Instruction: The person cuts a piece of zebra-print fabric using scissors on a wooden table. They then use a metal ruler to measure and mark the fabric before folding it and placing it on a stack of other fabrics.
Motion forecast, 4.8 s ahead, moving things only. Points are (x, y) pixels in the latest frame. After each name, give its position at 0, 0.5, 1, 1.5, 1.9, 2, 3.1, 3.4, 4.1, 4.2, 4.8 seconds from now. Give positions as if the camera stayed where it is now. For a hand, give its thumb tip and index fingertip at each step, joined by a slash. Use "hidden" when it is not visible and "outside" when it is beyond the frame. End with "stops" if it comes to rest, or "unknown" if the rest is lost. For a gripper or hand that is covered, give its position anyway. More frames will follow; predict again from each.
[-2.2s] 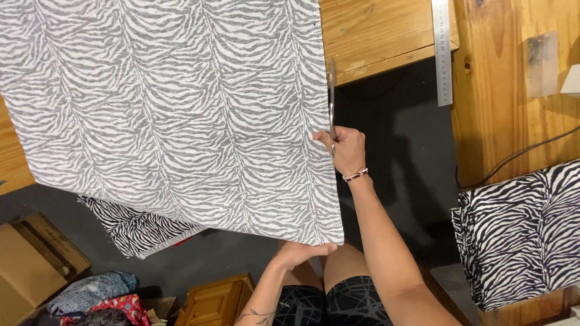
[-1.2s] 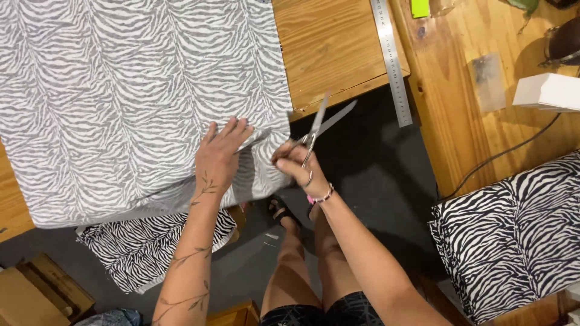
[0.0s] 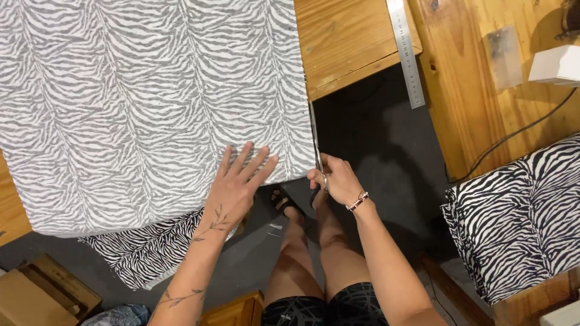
pale zebra-print fabric piece: (154, 91) (161, 101) (162, 101) (162, 102) (163, 107) (162, 107) (163, 103) (162, 103) (158, 101) (157, 99) (158, 94)
metal scissors: (317, 149) (324, 146) (323, 147) (321, 146) (323, 141) (323, 141) (320, 140) (319, 132) (315, 130) (319, 123) (358, 143)
left hand: (255, 175)/(278, 157) (268, 186)/(287, 169) (269, 187)/(287, 169) (267, 186)/(287, 169) (267, 191)/(287, 174) (267, 191)/(287, 175) (269, 192)/(287, 174) (268, 193)/(287, 176) (267, 192)/(285, 175) (265, 191)/(284, 174) (280, 207)/(280, 165)
right hand: (300, 168)/(315, 176) (305, 163)/(316, 168) (306, 161)/(322, 173) (303, 161)/(321, 175) (301, 153)/(316, 165) (301, 152)/(317, 165) (299, 150)/(319, 168) (300, 145)/(319, 161) (296, 143)/(312, 160) (303, 142)/(314, 157) (308, 163)/(321, 153)

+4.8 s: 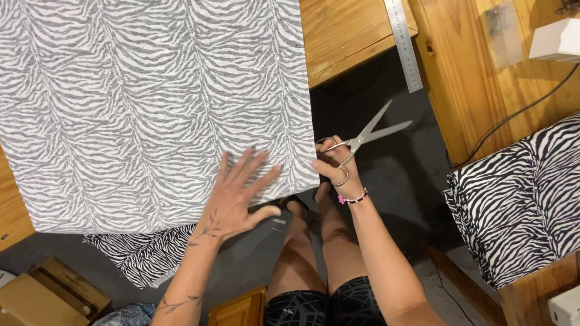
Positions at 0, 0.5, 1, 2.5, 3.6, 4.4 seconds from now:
pale zebra-print fabric piece: (159, 92) (101, 68) (70, 80) (86, 69) (95, 80) (95, 80)
metal scissors: (358, 142) (344, 82) (311, 1) (366, 30) stops
left hand: (281, 206)/(281, 164) (217, 107)/(178, 65) (194, 93)/(145, 54) (185, 75)/(131, 32) outside outside
right hand: (309, 162)/(322, 151) (318, 103)/(327, 117) (320, 37)/(322, 34) (239, 26)/(244, 21) outside outside

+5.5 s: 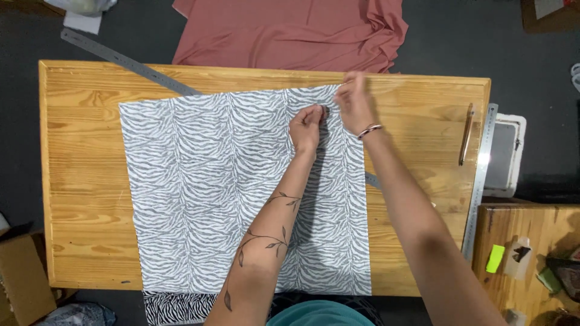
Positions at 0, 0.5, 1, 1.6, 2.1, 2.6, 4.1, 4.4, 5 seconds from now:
pale zebra-print fabric piece: (249, 190) (249, 190) (249, 190) (249, 190) (249, 190) (249, 190) (249, 190) (248, 186) (204, 178)
left hand: (318, 108)/(318, 107) (266, 117)/(269, 116) (240, 117)/(239, 116) (203, 120)/(205, 119) (193, 123)/(197, 119) (164, 131)/(167, 128) (285, 183)/(287, 181) (325, 247)/(326, 247) (306, 218)/(303, 219)
right hand: (338, 98)/(344, 80) (288, 106)/(286, 91) (288, 95)/(291, 92) (225, 102)/(219, 90) (221, 100)/(212, 86) (164, 132)/(146, 118) (327, 175)/(334, 170) (350, 221)/(360, 222) (287, 137)/(285, 125)

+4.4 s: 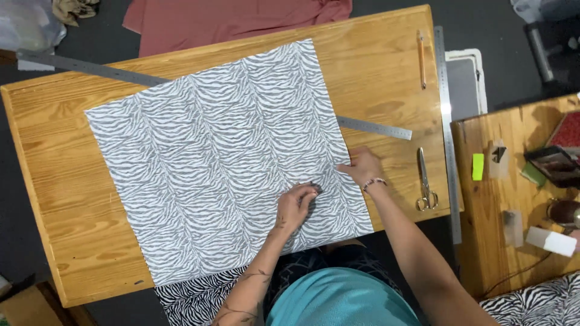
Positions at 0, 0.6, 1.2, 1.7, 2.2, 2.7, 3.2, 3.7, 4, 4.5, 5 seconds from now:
pale zebra-print fabric piece: (231, 163) (185, 162) (185, 163) (180, 163) (189, 164) (189, 164) (191, 169) (191, 169) (191, 169) (191, 169) (191, 175)
left hand: (315, 192)/(316, 193) (291, 172)/(289, 175) (283, 152)/(280, 154) (282, 150)/(280, 152) (335, 165)/(332, 166) (331, 169)/(331, 171) (333, 157)/(332, 156) (333, 180)/(333, 178) (304, 193)/(304, 192) (312, 199)/(312, 197) (346, 210)/(346, 210)
right hand: (334, 166)/(345, 167) (248, 92)/(244, 81) (274, 104)/(275, 101) (300, 106)/(301, 101) (367, 146)/(371, 138) (332, 129)/(332, 123) (349, 156)/(358, 145) (338, 191)/(350, 177) (364, 183)/(370, 179) (356, 179)/(366, 178) (348, 182)/(350, 182)

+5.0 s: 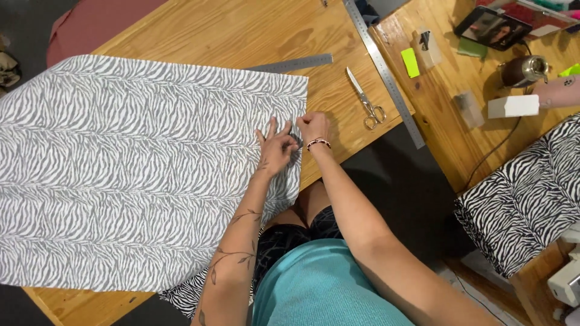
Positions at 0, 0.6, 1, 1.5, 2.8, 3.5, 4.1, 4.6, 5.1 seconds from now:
pale zebra-print fabric piece: (145, 174) (144, 167) (144, 167) (144, 167) (144, 167) (144, 167) (141, 176) (168, 151) (177, 144)
small clear plastic pin box: (469, 110) (469, 110) (469, 110) (469, 110) (484, 91) (459, 88) stops
left hand: (297, 146)/(297, 147) (307, 118)/(306, 116) (343, 103)/(342, 104) (478, 105)/(467, 110) (484, 95)/(495, 81) (411, 120)/(417, 105) (296, 173)/(263, 163) (281, 191)/(239, 166) (283, 179)/(248, 160)
right hand: (297, 123)/(300, 122) (310, 122)/(311, 116) (354, 112)/(353, 103) (487, 109)/(489, 105) (499, 92)/(499, 88) (446, 95)/(450, 96) (269, 150)/(274, 144) (298, 138)/(298, 122) (322, 130)/(324, 119)

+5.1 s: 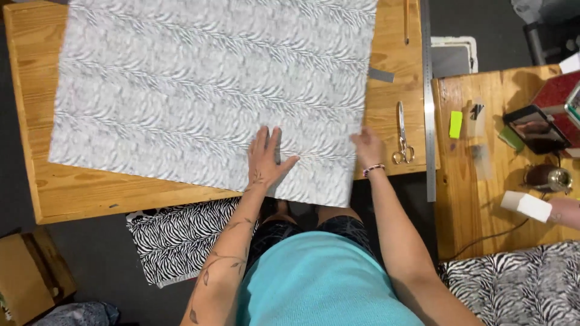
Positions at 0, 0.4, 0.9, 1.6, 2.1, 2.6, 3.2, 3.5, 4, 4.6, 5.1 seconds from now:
pale zebra-print fabric piece: (216, 91) (245, 98) (225, 109) (223, 93) (224, 83) (224, 83) (240, 101) (250, 148) (276, 216) outside outside
left hand: (298, 158)/(276, 127) (316, 174)/(303, 153) (160, 170)/(186, 153) (176, 106)/(170, 119) (174, 73)/(171, 79) (164, 72)/(162, 77) (180, 104)/(173, 111) (139, 156)/(130, 150) (175, 214)/(110, 205) outside outside
right hand: (349, 136)/(355, 128) (337, 92)/(346, 69) (176, 98)/(176, 73) (306, 103)/(312, 96) (303, 83)/(305, 94) (289, 96)/(299, 99) (310, 98)/(312, 95) (326, 70)/(323, 69) (278, 92)/(263, 75) (211, 251)/(208, 259) outside

